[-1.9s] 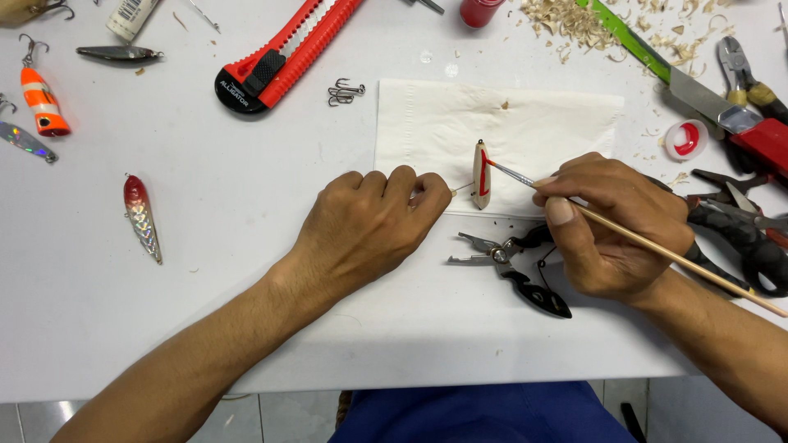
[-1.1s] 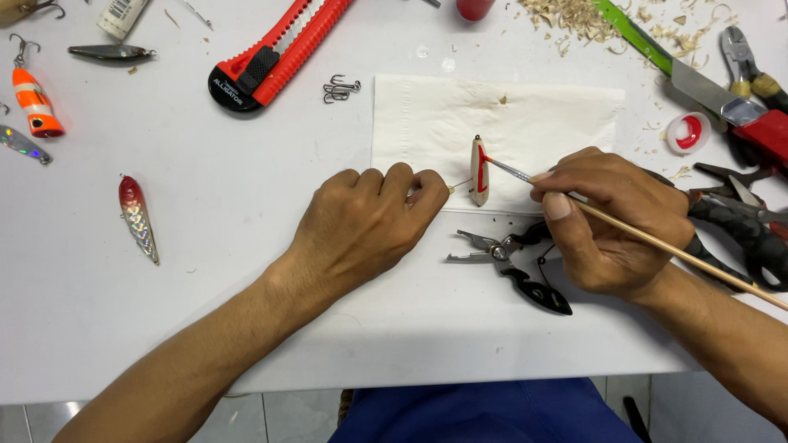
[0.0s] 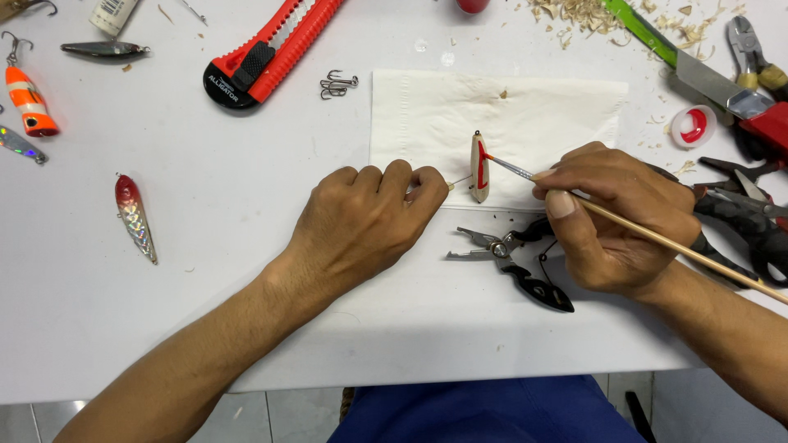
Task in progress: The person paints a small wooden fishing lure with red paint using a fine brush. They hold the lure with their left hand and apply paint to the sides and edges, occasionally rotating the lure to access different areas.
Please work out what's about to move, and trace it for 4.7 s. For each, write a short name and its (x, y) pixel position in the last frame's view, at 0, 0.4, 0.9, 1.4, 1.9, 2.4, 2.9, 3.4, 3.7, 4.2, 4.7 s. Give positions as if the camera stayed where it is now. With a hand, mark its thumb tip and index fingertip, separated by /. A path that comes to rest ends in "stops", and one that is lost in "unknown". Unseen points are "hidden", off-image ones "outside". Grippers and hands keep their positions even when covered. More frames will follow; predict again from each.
small wooden lure with red paint: (479, 167) (479, 168) (480, 168) (479, 167) (479, 168) (479, 167) (479, 167) (479, 166) (479, 167) (475, 161) (452, 145)
fine paintbrush with wooden handle: (638, 229) (639, 228) (639, 229) (636, 228) (636, 226) (635, 226) (634, 227) (633, 226) (633, 229) (667, 208) (737, 108)
left hand: (387, 179)/(411, 183) (389, 177)/(412, 183) (391, 178)/(412, 181) (386, 179)/(412, 183) (386, 178)/(412, 181) (386, 178)/(412, 181) (384, 180)/(412, 181) (384, 180)/(412, 181) (386, 178)/(412, 181) (402, 174)/(404, 183) (416, 172)/(395, 167)
right hand: (558, 189)/(546, 180) (564, 192)/(550, 183) (563, 193)/(552, 184) (555, 190)/(543, 181) (559, 190)/(545, 181) (559, 192)/(547, 183) (559, 195)/(545, 186) (557, 197)/(546, 191) (556, 200)/(546, 197) (595, 170)/(588, 162) (718, 92)/(699, 71)

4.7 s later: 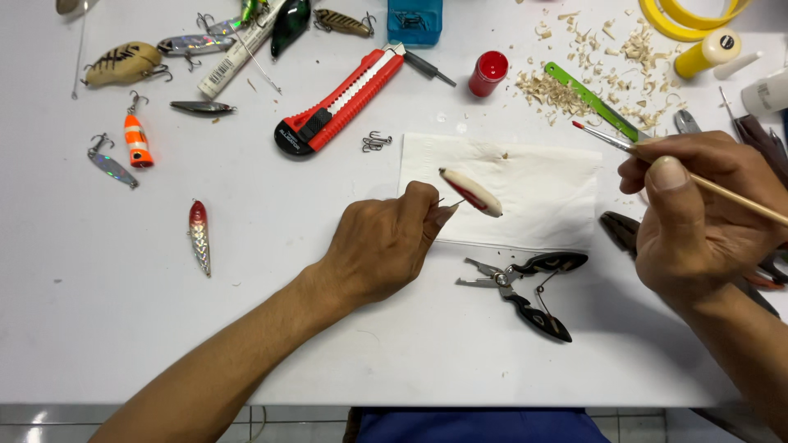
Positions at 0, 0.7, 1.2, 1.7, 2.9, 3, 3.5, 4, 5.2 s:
small wooden lure with red paint: (472, 193) (496, 306) (480, 233) (465, 219) (464, 223) (464, 226) (461, 226) (461, 220) (462, 219)
fine paintbrush with wooden handle: (682, 174) (690, 169) (658, 75) (565, 37) (629, 259) (626, 272) (607, 272) (604, 271) (598, 269)
left hand: (442, 213)/(425, 208) (474, 247)/(433, 234) (446, 238)/(416, 239) (432, 237)/(401, 256) (413, 254)/(393, 260) (413, 256)/(393, 262) (417, 256)/(398, 259) (417, 246)/(400, 254) (418, 249)/(399, 255)
right hand: (666, 162)/(654, 148) (669, 156)/(657, 143) (599, 55)/(588, 65) (527, 35)/(524, 55) (589, 246)/(571, 236) (582, 253)/(563, 245) (542, 248)/(526, 240) (537, 246)/(525, 236) (531, 243)/(520, 238)

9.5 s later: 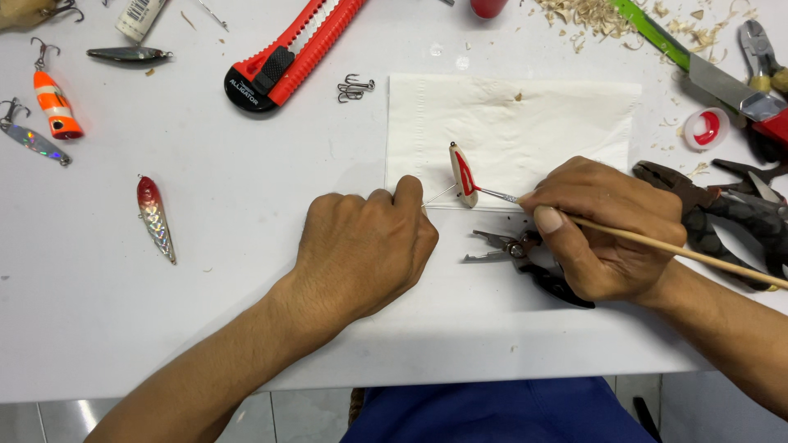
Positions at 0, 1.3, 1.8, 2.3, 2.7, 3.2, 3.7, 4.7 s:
fine paintbrush with wooden handle: (632, 235) (630, 199) (629, 179) (619, 210) (619, 213) (619, 214) (621, 214) (621, 223)
right hand: (546, 204)/(533, 200) (574, 178)/(551, 168) (590, 165)/(567, 170) (545, 188)/(533, 180) (539, 192)/(526, 184) (546, 192)/(532, 184) (550, 194)/(534, 182) (544, 203)/(532, 199)

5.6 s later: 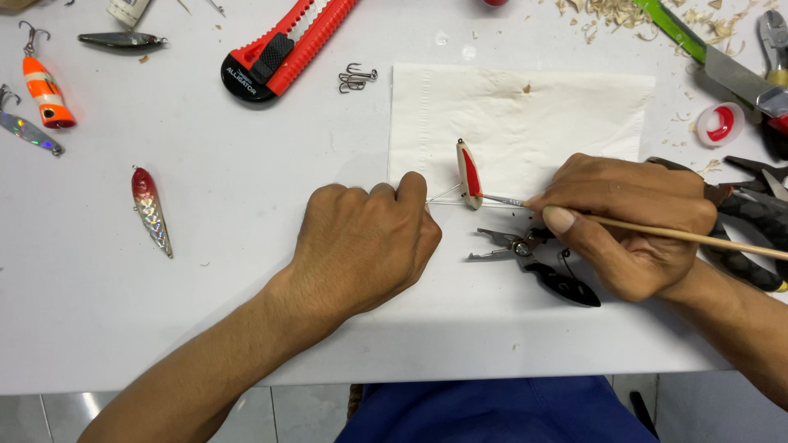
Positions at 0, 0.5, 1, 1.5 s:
right hand: (550, 205)/(534, 203) (554, 201)/(540, 194) (550, 202)/(538, 198) (546, 187)/(536, 177)

